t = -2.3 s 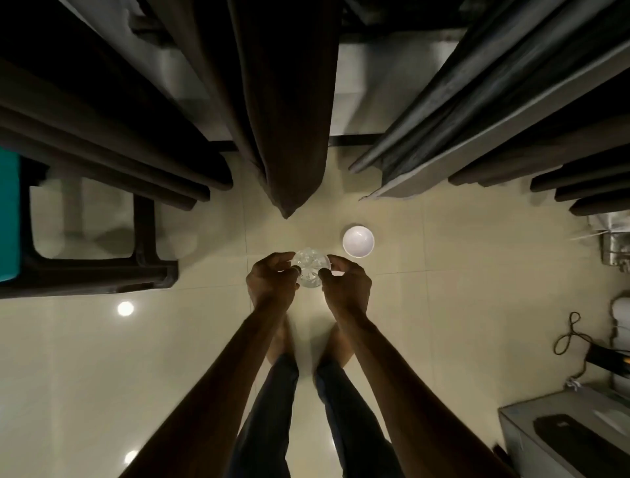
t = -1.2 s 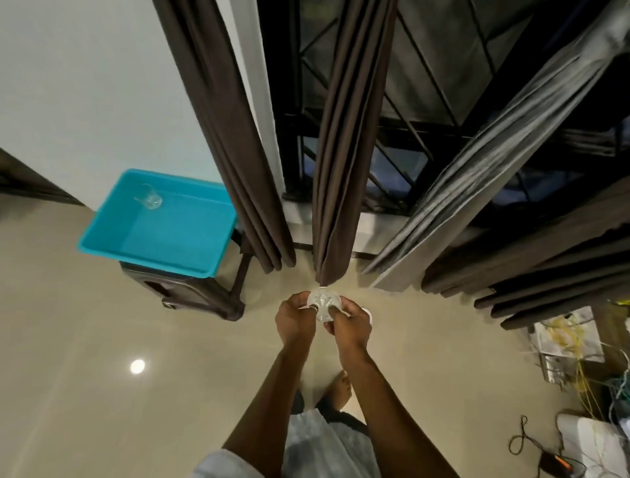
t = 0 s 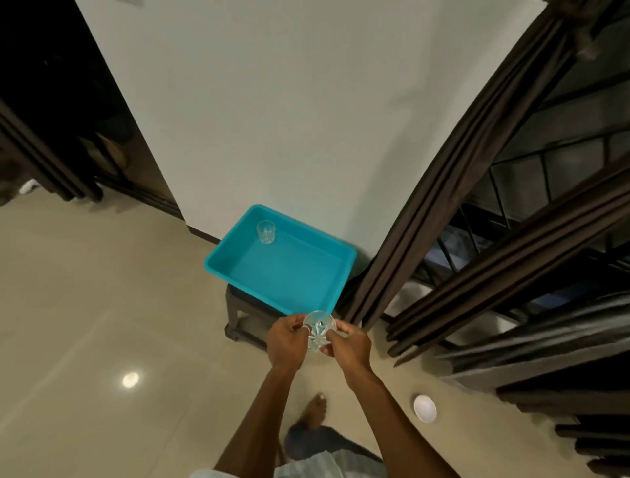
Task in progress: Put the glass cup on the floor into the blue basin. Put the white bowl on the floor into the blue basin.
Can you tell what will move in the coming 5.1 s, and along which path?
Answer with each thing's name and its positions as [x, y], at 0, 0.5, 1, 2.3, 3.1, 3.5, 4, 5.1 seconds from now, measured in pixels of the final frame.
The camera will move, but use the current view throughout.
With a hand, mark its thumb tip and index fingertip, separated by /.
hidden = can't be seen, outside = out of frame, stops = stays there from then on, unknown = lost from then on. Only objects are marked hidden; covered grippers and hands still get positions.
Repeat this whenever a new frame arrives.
clear glass cup: [319, 329] [306, 282] [308, 262] [299, 248] stops
left hand: [310, 324]/[311, 323] [294, 273]/[294, 269] [304, 252]/[303, 249] [294, 243]/[297, 239] [296, 254]/[291, 251] [316, 277]/[310, 275] [326, 293]/[324, 290] [455, 429]/[473, 437]
right hand: [325, 332]/[329, 322] [314, 278]/[315, 271] [316, 258]/[320, 255] [298, 249]/[298, 240] [309, 258]/[317, 255] [325, 278]/[330, 277] [348, 306]/[347, 301] [505, 460]/[501, 450]

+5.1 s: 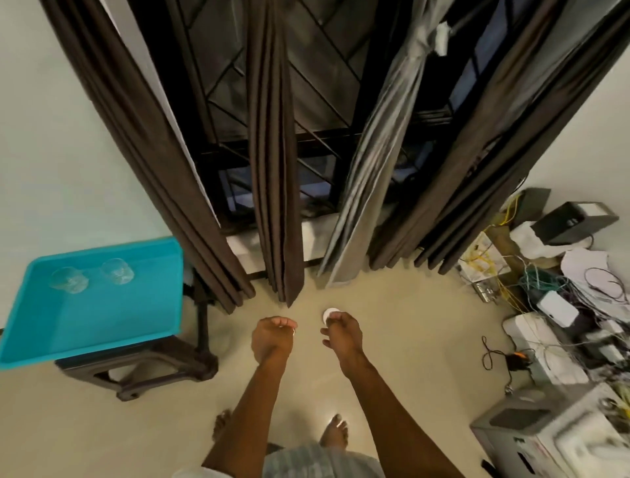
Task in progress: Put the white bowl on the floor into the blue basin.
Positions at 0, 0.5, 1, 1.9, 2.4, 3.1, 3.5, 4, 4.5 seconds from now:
small white bowl: [332, 316] [332, 316] [332, 316] [332, 316] [332, 316] [334, 316] [336, 312] [344, 294] [363, 285]
left hand: [288, 329]/[297, 326] [313, 296]/[321, 291] [333, 272]/[340, 271] [346, 296]/[343, 295] [329, 310]/[325, 311] [330, 321]/[325, 319] [332, 316]/[328, 314] [338, 301]/[331, 296] [357, 294]/[348, 287]
right hand: [332, 322]/[328, 317] [356, 297]/[350, 294] [367, 282]/[363, 279] [368, 291]/[364, 294] [349, 310]/[346, 308] [341, 317]/[340, 315] [344, 313]/[343, 310] [353, 293]/[353, 287] [375, 285]/[373, 278]

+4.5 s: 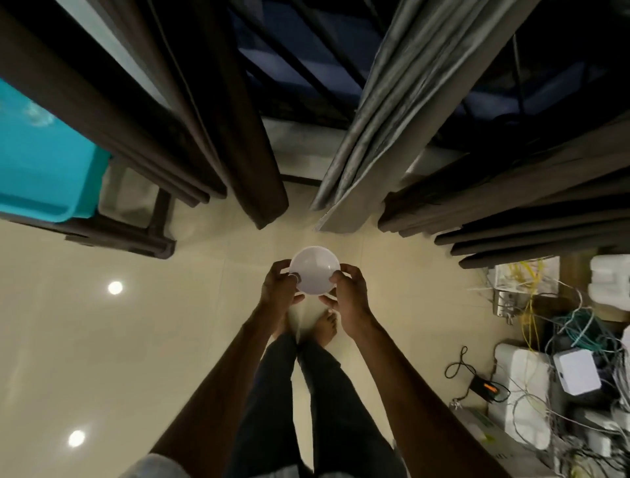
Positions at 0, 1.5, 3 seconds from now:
small white bowl: [315, 270] outside outside
left hand: [297, 280]/[294, 262] outside outside
right hand: [329, 279]/[335, 266] outside/[12, 295] outside

